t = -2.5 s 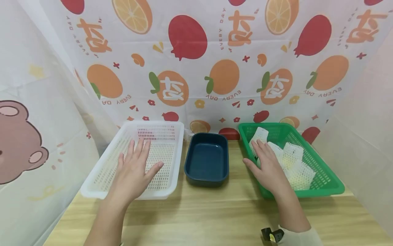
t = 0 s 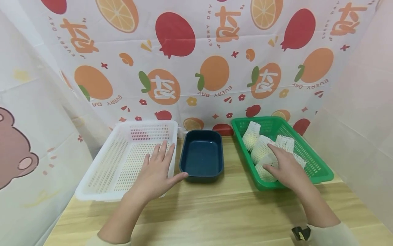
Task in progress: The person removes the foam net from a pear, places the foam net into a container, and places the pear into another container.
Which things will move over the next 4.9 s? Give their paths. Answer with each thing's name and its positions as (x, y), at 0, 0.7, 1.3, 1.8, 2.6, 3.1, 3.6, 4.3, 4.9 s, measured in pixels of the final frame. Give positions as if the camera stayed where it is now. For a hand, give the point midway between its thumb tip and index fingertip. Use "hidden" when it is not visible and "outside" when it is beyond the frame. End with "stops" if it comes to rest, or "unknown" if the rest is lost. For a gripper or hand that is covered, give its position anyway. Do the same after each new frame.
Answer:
yellow pear: (265, 171) (266, 171) (265, 161) (240, 179) (217, 182) (204, 182) (204, 188) (207, 198) (208, 198)
white foam net: (266, 168) (266, 168) (264, 156) (242, 175) (219, 177) (206, 176) (205, 183) (207, 192) (208, 192)
left hand: (171, 160) (196, 165) (217, 172) (224, 175) (215, 178) (201, 179) (201, 184) (204, 195) (204, 193)
right hand: (256, 155) (259, 160) (262, 146) (235, 161) (210, 167) (198, 170) (197, 176) (196, 185) (197, 185)

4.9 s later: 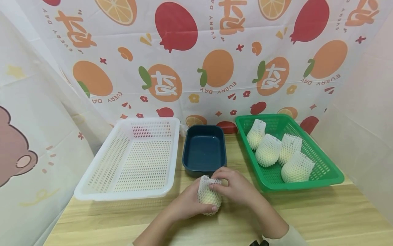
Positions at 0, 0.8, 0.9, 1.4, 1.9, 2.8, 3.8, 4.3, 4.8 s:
white foam net: (209, 194) (210, 196) (210, 194) (209, 185) (209, 180) (212, 171) (201, 163) (200, 166) (204, 154)
left hand: (206, 195) (202, 184) (200, 183) (194, 176) (191, 173) (198, 168) (193, 164) (188, 161) (181, 151)
right hand: (199, 187) (200, 183) (201, 183) (204, 177) (201, 171) (201, 166) (189, 170) (190, 171) (207, 156)

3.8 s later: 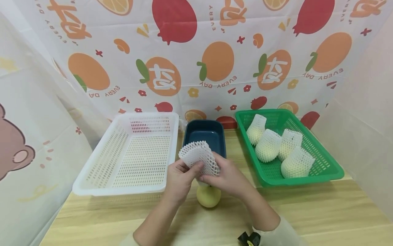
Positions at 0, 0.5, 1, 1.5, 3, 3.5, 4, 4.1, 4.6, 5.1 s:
white foam net: (200, 159) (202, 164) (204, 150) (206, 143) (200, 153) (199, 155) (198, 157) (197, 157) (201, 158) (206, 157)
left hand: (192, 161) (187, 157) (180, 147) (185, 145) (200, 165) (200, 165) (200, 169) (200, 169) (197, 169) (201, 166)
right hand: (188, 167) (189, 168) (206, 152) (206, 149) (202, 153) (202, 154) (203, 159) (202, 157) (194, 163) (193, 171)

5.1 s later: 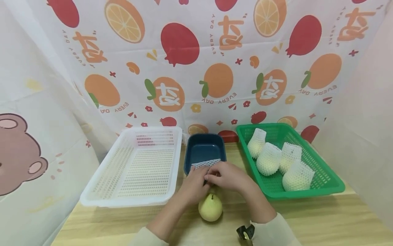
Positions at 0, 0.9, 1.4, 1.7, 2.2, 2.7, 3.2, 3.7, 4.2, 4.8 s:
yellow pear: (210, 208) (210, 208) (210, 200) (209, 195) (208, 191) (203, 184) (197, 177) (182, 172) (155, 175) (155, 181)
left hand: (204, 176) (197, 190) (204, 192) (205, 191) (202, 185) (195, 176) (185, 168) (173, 165) (149, 174) (150, 181)
right hand: (196, 180) (201, 198) (198, 192) (197, 185) (195, 178) (192, 172) (184, 172) (167, 172) (136, 176) (136, 183)

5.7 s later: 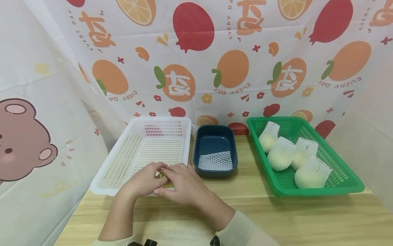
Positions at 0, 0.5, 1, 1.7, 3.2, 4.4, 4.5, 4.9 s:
yellow pear: (310, 176) (310, 176) (310, 176) (310, 176) (316, 169) (245, 181) (242, 180) (242, 186)
white foam net: (313, 174) (313, 174) (313, 174) (313, 174) (319, 166) (245, 177) (243, 177) (243, 181)
left hand: (159, 175) (157, 177) (159, 175) (160, 175) (231, 171) (240, 174) stops
right hand: (146, 180) (147, 180) (186, 169) (296, 150) (315, 156) (235, 172) (232, 171) (228, 168)

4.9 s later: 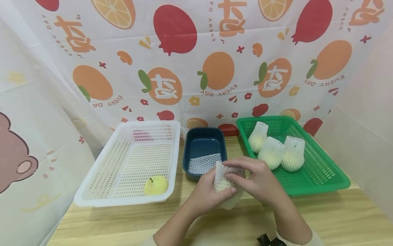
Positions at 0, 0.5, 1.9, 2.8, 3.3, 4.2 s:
yellow pear: (228, 190) (227, 192) (218, 197) stops
white foam net: (228, 184) (227, 185) (218, 193) (217, 191) (217, 189) (217, 179)
left hand: (226, 179) (223, 179) (209, 185) (208, 181) (208, 181) (204, 177)
right hand: (214, 172) (216, 174) (208, 184) (206, 180) (206, 179) (210, 175)

